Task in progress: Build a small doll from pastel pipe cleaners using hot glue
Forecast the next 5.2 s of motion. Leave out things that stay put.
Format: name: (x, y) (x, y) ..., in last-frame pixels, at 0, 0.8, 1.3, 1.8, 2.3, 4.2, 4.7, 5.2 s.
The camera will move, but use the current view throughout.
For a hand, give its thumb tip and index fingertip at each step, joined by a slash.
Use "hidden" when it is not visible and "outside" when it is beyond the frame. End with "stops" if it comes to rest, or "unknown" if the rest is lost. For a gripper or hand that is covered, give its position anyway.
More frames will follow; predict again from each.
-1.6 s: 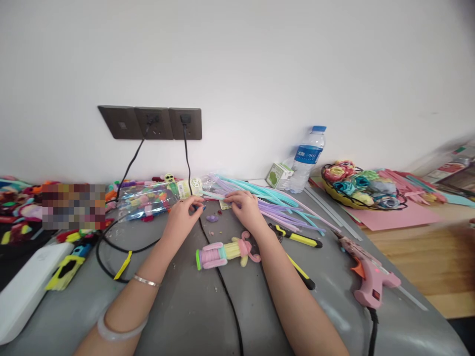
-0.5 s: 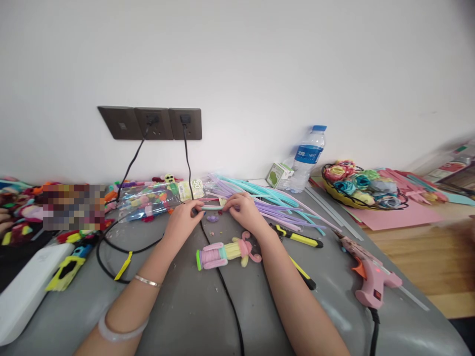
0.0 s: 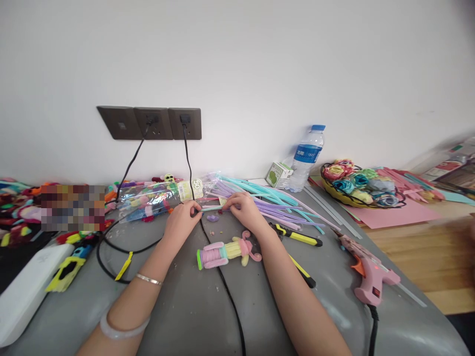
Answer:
long light blue pipe cleaner: (223, 207) (223, 206) (231, 203) (236, 205) (240, 204) (251, 212) stops
yellow and black pliers: (292, 243) (292, 243) (292, 243) (292, 243) (349, 284) (260, 257) (260, 260) (260, 261)
left hand: (198, 213)/(199, 213) (201, 209)/(203, 209) (200, 210)/(201, 211) (205, 211)/(206, 212) (207, 213)/(208, 214) (209, 212)/(213, 208) (210, 209)/(211, 207) (211, 208)/(214, 211)
right hand: (233, 207)/(222, 210) (235, 206)/(223, 209) (245, 200)/(231, 201) (284, 258)/(284, 232) (332, 273)/(316, 265) (243, 254)/(250, 258) (236, 246)/(244, 258) (237, 253)/(247, 256)

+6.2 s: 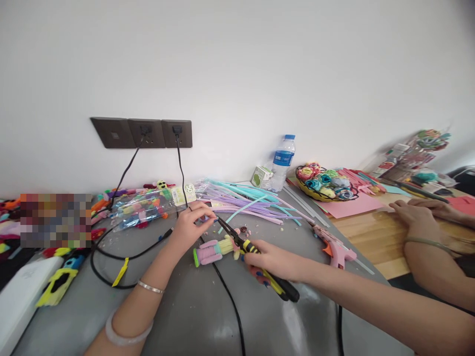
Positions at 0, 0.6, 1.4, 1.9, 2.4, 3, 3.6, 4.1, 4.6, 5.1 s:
pastel pipe cleaner doll: (219, 249) (219, 249) (221, 248) (222, 247) (227, 221) (233, 234) stops
yellow and black pliers: (257, 257) (276, 256) (281, 245) (290, 252) stops
pink hot glue gun: (335, 247) (335, 247) (335, 247) (343, 253) (374, 258) (319, 271) (274, 260) (271, 258) (272, 259) (280, 261)
left hand: (212, 216)/(214, 221) (206, 218)/(208, 221) (210, 253)/(204, 253) (212, 253)/(201, 253) (224, 229)/(220, 233) (228, 244)/(224, 241) stops
right hand: (243, 262)/(245, 259) (267, 244)/(265, 257) (274, 244)/(281, 233) (333, 258)/(345, 284) (352, 258)/(349, 271) (286, 268)/(271, 275) (261, 267)/(252, 277) (259, 268)/(253, 280) (259, 268)/(254, 279) (268, 269)/(257, 275)

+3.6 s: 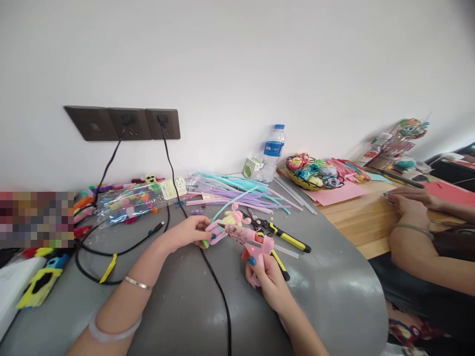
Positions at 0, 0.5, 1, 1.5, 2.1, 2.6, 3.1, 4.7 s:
pastel pipe cleaner doll: (223, 226) (223, 227) (223, 226) (222, 225) (221, 223) (221, 222) (221, 223) (203, 196)
pink hot glue gun: (252, 244) (251, 244) (252, 244) (260, 245) (256, 251) (256, 251) (258, 250) (321, 234)
left hand: (218, 238)/(213, 233) (218, 237)/(213, 234) (217, 238)/(214, 234) (217, 237)/(214, 234) (217, 235)/(212, 230) (216, 235)/(212, 230) (217, 235)/(212, 230) (196, 206)/(196, 200)
right hand: (249, 255)/(242, 266) (248, 256)/(243, 268) (248, 257)/(244, 267) (256, 257)/(247, 263) (256, 266)/(254, 283) (253, 267)/(264, 293) (253, 265)/(264, 293) (315, 249)/(331, 265)

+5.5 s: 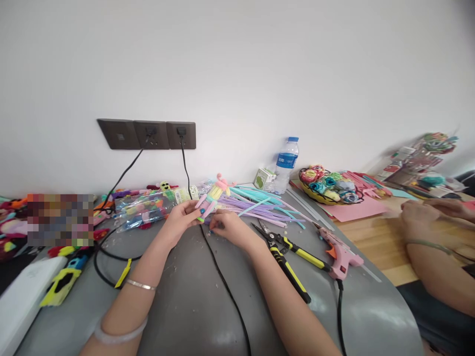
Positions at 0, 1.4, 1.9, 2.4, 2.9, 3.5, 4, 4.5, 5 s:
pastel pipe cleaner doll: (212, 200) (207, 210) (207, 210) (208, 210) (205, 204) (205, 203) (207, 204) (210, 208) (209, 210)
left hand: (207, 210)/(205, 204) (203, 212)/(203, 205) (204, 212)/(203, 205) (204, 212)/(203, 205) (197, 203)/(193, 198) (195, 202)/(191, 197) (197, 204)/(194, 200) (201, 206)/(198, 201) (206, 211)/(204, 205)
right hand: (216, 228)/(211, 232) (219, 216)/(214, 220) (219, 216)/(216, 219) (218, 216)/(215, 219) (224, 224)/(224, 229) (227, 224)/(228, 233) (230, 233)/(226, 236) (229, 223)/(227, 226) (221, 207)/(218, 208)

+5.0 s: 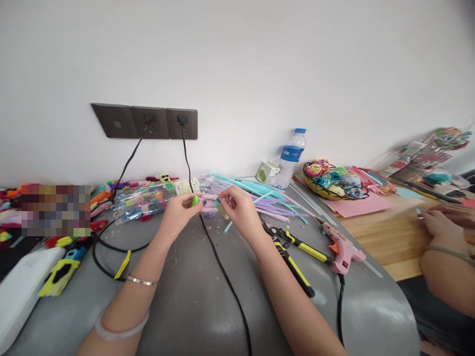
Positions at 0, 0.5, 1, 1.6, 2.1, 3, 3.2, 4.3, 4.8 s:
pastel pipe cleaner doll: (210, 203) (211, 203) (211, 204) (212, 204) (212, 205) (215, 190) (227, 193) (219, 202) (219, 204)
left hand: (207, 203)/(205, 198) (208, 205)/(206, 198) (209, 205)/(207, 199) (208, 206)/(209, 198) (210, 205)/(209, 199) (208, 201)/(201, 194) (219, 209)/(214, 200) (221, 216)/(220, 206) (220, 219)/(226, 206)
right hand: (223, 200)/(219, 201) (224, 200)/(220, 201) (226, 199)/(222, 201) (225, 201)/(222, 201) (226, 200)/(224, 202) (240, 200)/(236, 206) (240, 202)/(234, 196) (225, 212)/(221, 199) (223, 215)/(220, 201)

